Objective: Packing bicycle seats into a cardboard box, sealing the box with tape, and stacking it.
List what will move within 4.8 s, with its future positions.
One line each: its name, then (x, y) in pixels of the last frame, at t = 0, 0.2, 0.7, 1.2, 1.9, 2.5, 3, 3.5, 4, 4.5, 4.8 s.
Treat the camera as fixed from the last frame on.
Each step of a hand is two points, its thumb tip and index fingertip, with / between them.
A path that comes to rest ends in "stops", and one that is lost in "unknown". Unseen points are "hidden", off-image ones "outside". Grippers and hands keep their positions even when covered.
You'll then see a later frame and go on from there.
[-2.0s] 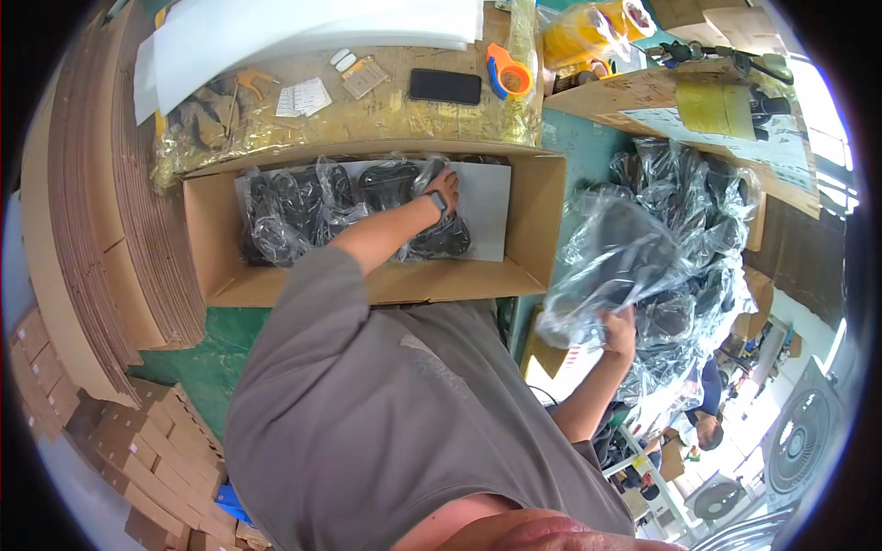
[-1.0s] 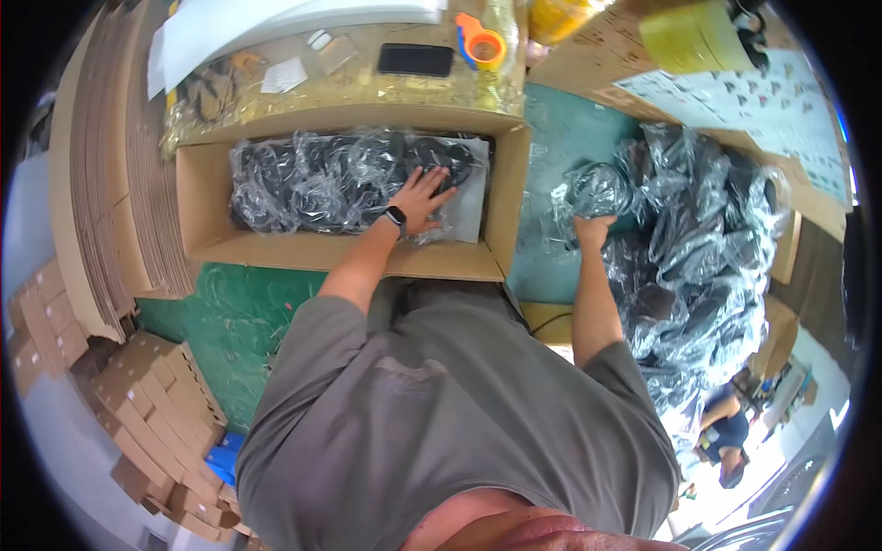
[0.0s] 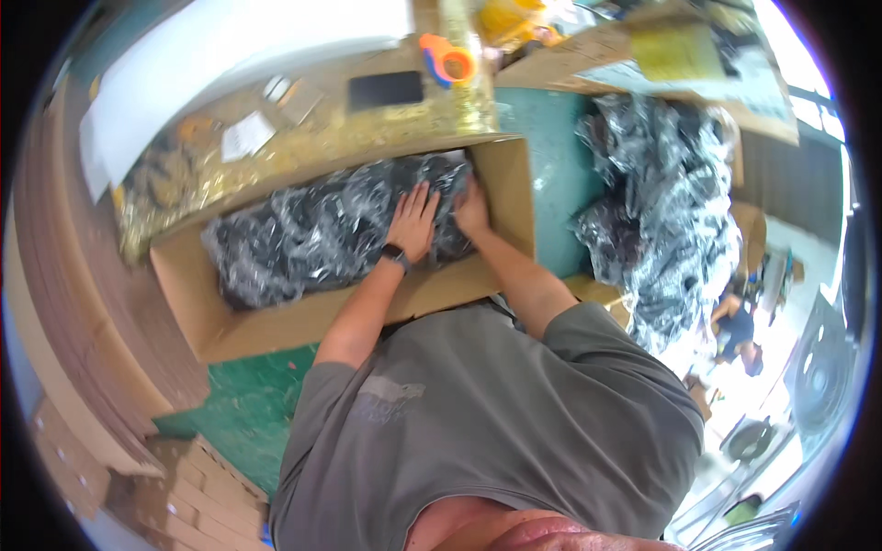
long cardboard box: (347, 245) (347, 245) (347, 245) (347, 245) (339, 245) (321, 240) (336, 235) (336, 242) (337, 278) (336, 255) (345, 253)
orange and blue tape dispenser: (448, 61) (448, 61) (448, 61) (448, 61) (448, 61) (448, 61) (448, 61) (445, 83) (325, 214) (372, 328) (479, 289)
black bicycle seat in plastic bag: (606, 237) (606, 237) (582, 215) (549, 206) stops
left hand: (434, 224)/(435, 192) (444, 247)/(440, 216) (423, 241)/(422, 217) (412, 235)/(393, 215) (276, 279)/(239, 268) (272, 266)/(232, 235) (311, 244)/(289, 209) (312, 250)/(296, 181) (331, 297)/(305, 243) (319, 266)/(299, 207) (311, 280)/(295, 255)
right hand: (457, 193)/(470, 172) (454, 198)/(451, 183) (568, 230)/(596, 210) (534, 163)/(539, 148) (438, 257)/(443, 210) (350, 164)/(341, 130) (380, 204)/(378, 178) (443, 87)/(458, 74) (302, 200)/(320, 191) (366, 316)/(377, 307) (472, 269)/(515, 249)

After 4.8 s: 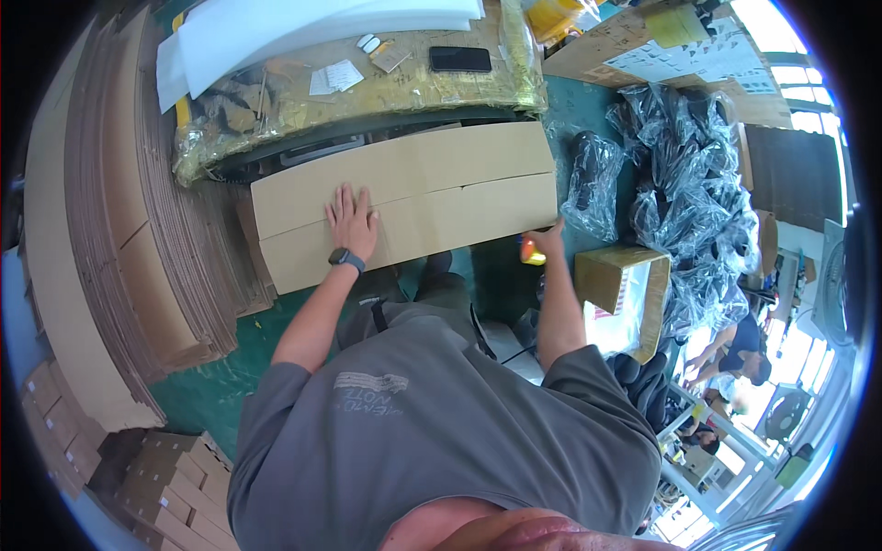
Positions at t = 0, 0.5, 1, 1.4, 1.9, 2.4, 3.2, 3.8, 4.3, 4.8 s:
long cardboard box: (411, 200) (379, 217) (322, 231) (356, 219) (385, 223) (397, 222) (387, 217) stops
orange and blue tape dispenser: (532, 249) (500, 255) (316, 239) (263, 233) (524, 232) (529, 234) (508, 45) stops
small white sticker label: (342, 76) (342, 76) (342, 76) (342, 76) (342, 76) (342, 76) (342, 76) (353, 77) (531, 241) (600, 250)
left hand: (378, 216)/(366, 188) (380, 236)/(359, 228) (218, 251)/(221, 233) (241, 232)/(241, 233) (379, 202)/(344, 193) (477, 208)/(447, 190) (376, 115)/(371, 123) (350, 79)/(347, 82) (525, 242)/(525, 235) (582, 258)/(564, 221)
right hand: (524, 232)/(562, 217) (501, 273)/(503, 237) (341, 256)/(312, 237) (271, 247)/(263, 231) (533, 247)/(522, 229) (537, 247)/(531, 233) (511, 83)/(511, 61) (509, 198)/(509, 190) (548, 223)/(536, 223) (599, 269)/(601, 272)

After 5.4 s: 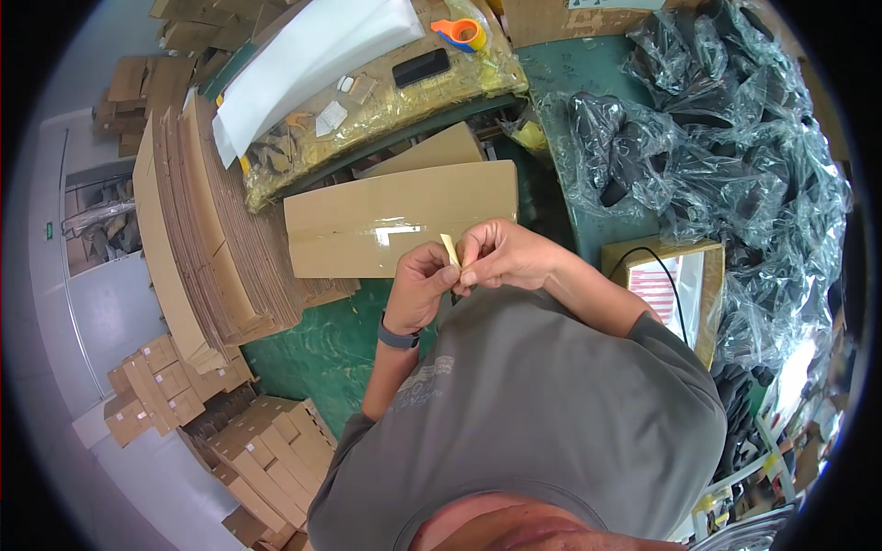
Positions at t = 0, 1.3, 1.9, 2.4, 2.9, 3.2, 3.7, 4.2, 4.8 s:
long cardboard box: (400, 220) (411, 224) (419, 231) (391, 284) (338, 363) (309, 403) (278, 459) (273, 502) (274, 496)
left hand: (455, 266)/(452, 268) (463, 257)/(463, 235) (299, 227)/(287, 240) (291, 318)/(304, 326) (317, 412)/(333, 412) (313, 461)/(327, 461) (276, 523)/(287, 529) (264, 512)/(270, 521) (286, 518)/(283, 525)
right hand: (466, 278)/(469, 272) (519, 189)/(525, 192) (515, 199)/(536, 214) (571, 196)/(544, 184) (161, 368)/(170, 356) (182, 431)/(187, 425) (216, 467)/(222, 466) (234, 485)/(238, 481) (258, 480)/(249, 475)

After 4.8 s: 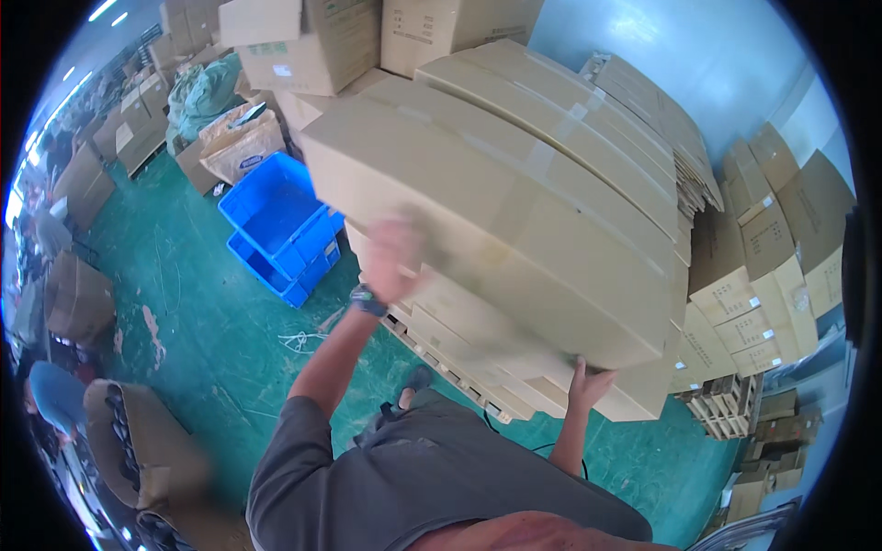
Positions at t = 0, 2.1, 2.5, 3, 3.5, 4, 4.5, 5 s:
left hand: (425, 264)/(416, 226) (538, 470)/(540, 462) unknown
right hand: (580, 361)/(610, 358) outside outside unknown

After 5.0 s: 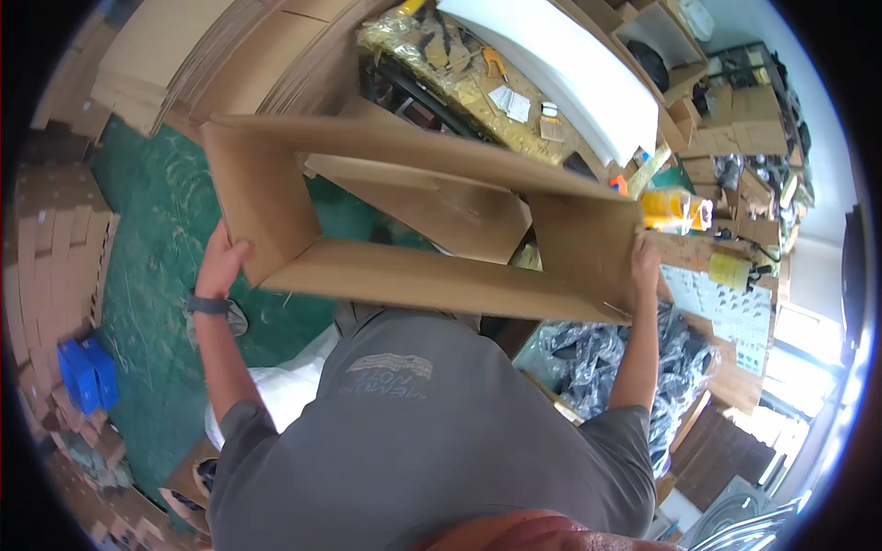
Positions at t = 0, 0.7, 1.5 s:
long cardboard box: (427, 220) (432, 221) (459, 228)
left hand: (244, 246)/(242, 210) (302, 241)/(296, 187) (379, 218)/(388, 187)
right hand: (632, 229)/(633, 242) (543, 253)/(555, 239) (506, 232)/(511, 211)

